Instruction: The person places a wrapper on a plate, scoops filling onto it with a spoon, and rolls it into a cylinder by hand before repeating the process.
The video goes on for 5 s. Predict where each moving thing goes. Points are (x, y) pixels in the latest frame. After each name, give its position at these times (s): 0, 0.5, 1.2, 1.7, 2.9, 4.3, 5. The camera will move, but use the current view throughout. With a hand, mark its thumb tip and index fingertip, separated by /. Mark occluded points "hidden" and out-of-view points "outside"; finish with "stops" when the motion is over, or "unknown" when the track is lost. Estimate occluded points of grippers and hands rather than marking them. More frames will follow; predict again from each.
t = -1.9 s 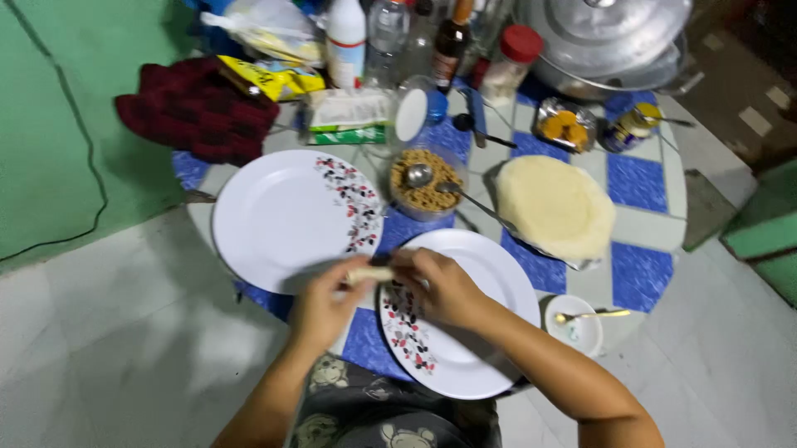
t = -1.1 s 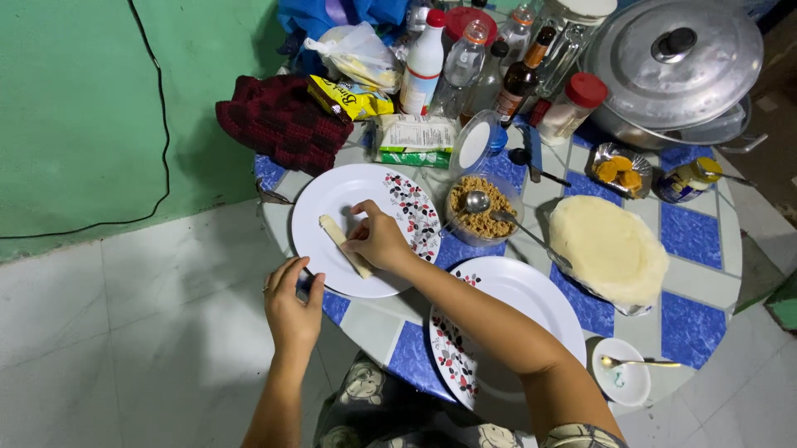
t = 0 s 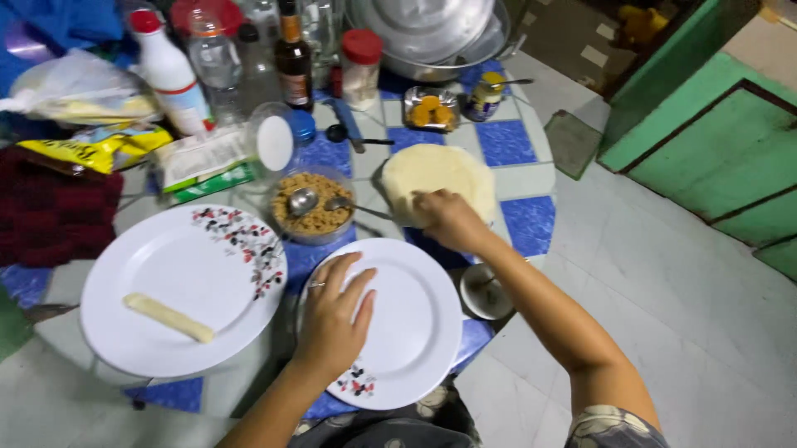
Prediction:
thin round spring roll wrapper: (438, 182) (473, 188) (463, 328) (407, 314) (395, 316) stops
round metal measuring scoop: (296, 208) (296, 208) (296, 208) (296, 208) (324, 201) (318, 199) (325, 194)
silver metal spoon: (359, 209) (359, 209) (359, 209) (359, 209) (367, 209) (346, 190) (354, 199)
left hand: (372, 296)/(372, 273) (405, 291)/(409, 275) (408, 317)/(417, 252) (372, 289)/(370, 255) (324, 233)/(299, 207) (302, 202)/(304, 206) (308, 209)/(311, 219)
right hand: (424, 219)/(416, 194) (460, 211)/(466, 188) (469, 255)/(468, 223) (439, 276)/(438, 246) (379, 246)/(378, 206) (364, 222)/(359, 197) (373, 206)/(374, 189)

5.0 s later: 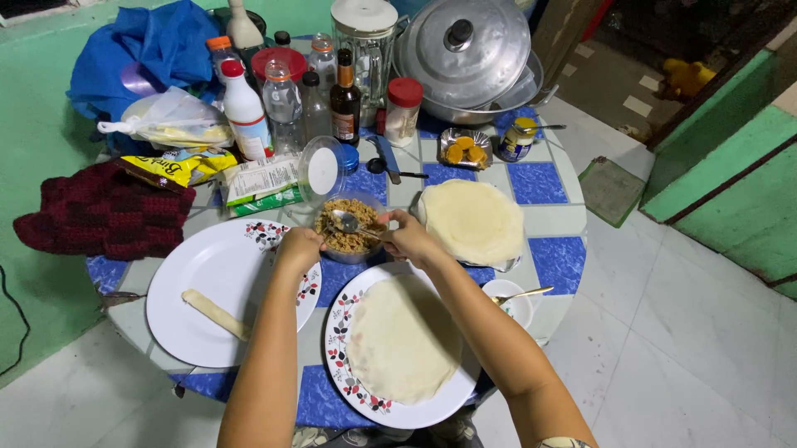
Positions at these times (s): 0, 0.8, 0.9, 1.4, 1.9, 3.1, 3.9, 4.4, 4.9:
right hand: (380, 235)/(381, 219) (387, 243)/(387, 209) (381, 245)/(379, 213) (379, 239)/(381, 210) (386, 229)/(389, 214) (384, 240)/(387, 226) (385, 246)/(386, 224) (382, 240)/(386, 225) (374, 257)/(371, 236)

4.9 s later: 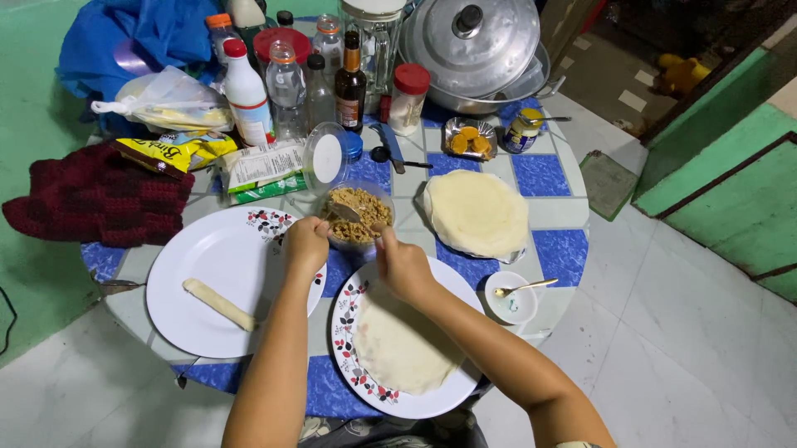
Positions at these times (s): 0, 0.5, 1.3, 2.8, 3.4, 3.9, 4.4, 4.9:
round metal measuring scoop: (335, 217) (336, 215) (396, 322) (406, 325) (382, 273) (362, 229) stops
silver metal spoon: (357, 220) (380, 212) (451, 323) (443, 341) (457, 328) (449, 313) (438, 322) (451, 346)
left hand: (327, 223)/(327, 232) (324, 224)/(327, 231) (381, 313)/(370, 318) (387, 332)/(379, 337) (344, 308)/(354, 285) (341, 256)/(352, 236) (382, 302)/(384, 294) (403, 290)/(395, 282)
right hand: (381, 247)/(378, 226) (400, 267)/(399, 231) (489, 331)/(495, 304) (471, 357)/(479, 338) (491, 343)/(488, 331) (482, 328)/(482, 317) (476, 335)/(483, 324) (484, 356)/(489, 338)

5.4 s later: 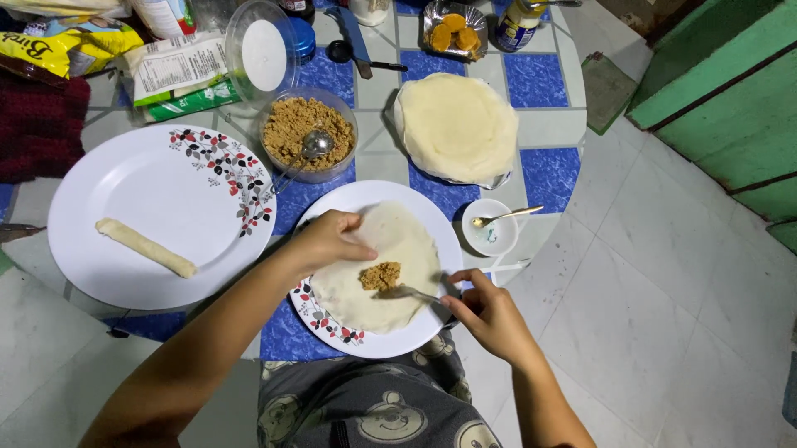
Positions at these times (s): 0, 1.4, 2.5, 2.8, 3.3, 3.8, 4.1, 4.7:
silver metal spoon: (411, 294) (398, 267) (413, 282) (417, 272) (390, 282) (402, 282) (421, 263) (429, 273)
left hand: (373, 257)/(374, 235) (347, 229)/(369, 237) (350, 234)/(373, 239) stops
right hand: (444, 301)/(450, 285) (434, 277)/(437, 260) (448, 286)/(454, 274) (453, 276)/(458, 268) (430, 292)/(436, 280) (435, 286)/(440, 273) (456, 272)/(464, 263) (462, 279)/(471, 270)

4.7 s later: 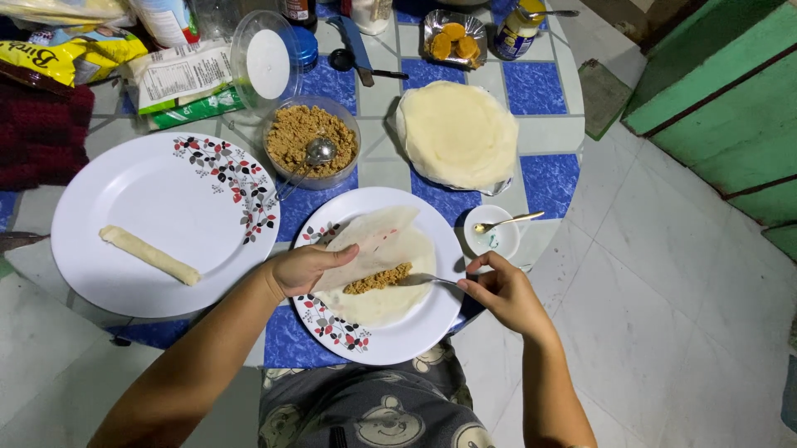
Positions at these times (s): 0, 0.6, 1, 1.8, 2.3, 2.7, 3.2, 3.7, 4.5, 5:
silver metal spoon: (430, 280) (400, 283) (394, 298) (380, 291) (397, 291) (406, 293) (425, 280) (428, 267) (423, 268) (431, 272)
right hand: (463, 285)/(471, 276) (437, 289)/(444, 278) (435, 300)/(442, 290) (416, 302)/(429, 289) (432, 297)/(439, 289) (443, 291)/(452, 284) (459, 279)/(469, 274) (461, 271)/(471, 267) (457, 275)/(468, 273) (466, 276)/(476, 274)

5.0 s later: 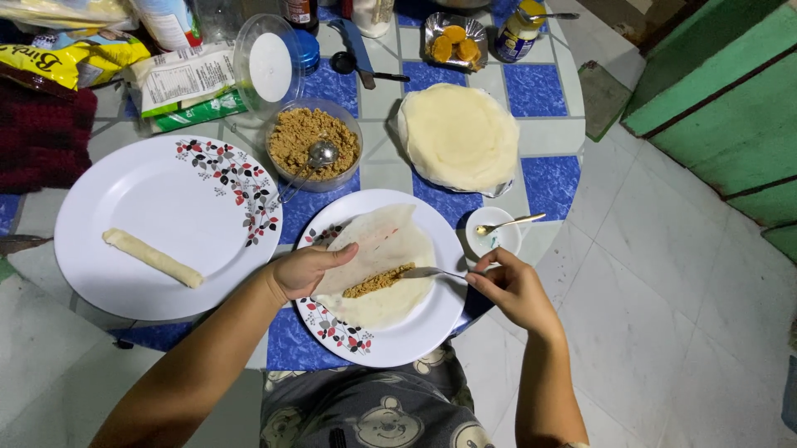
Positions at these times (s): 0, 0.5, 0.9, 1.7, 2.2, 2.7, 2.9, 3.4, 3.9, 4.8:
thin round spring roll wrapper: (375, 268) (376, 267) (368, 265) (364, 248) (362, 245) (368, 248) (366, 248) (365, 249) (364, 248) (371, 250)
silver metal spoon: (435, 273) (399, 154) (355, 157) stops
left hand: (352, 245)/(377, 247) (352, 241)/(377, 242) (347, 235)/(354, 212) (342, 284)/(349, 258) (404, 310)/(394, 268) (411, 303)/(399, 268) (413, 302)/(398, 264) (411, 307)/(400, 270) (409, 310)/(403, 274) (367, 311)/(382, 261)
right hand: (470, 277)/(479, 274) (440, 177)/(448, 168) (372, 157)/(382, 134) (402, 280)/(396, 258) (392, 250)/(385, 221) (409, 242)/(391, 224) (407, 239)/(388, 222) (410, 242)/(391, 224) (408, 242)/(391, 225) (394, 300)/(385, 260)

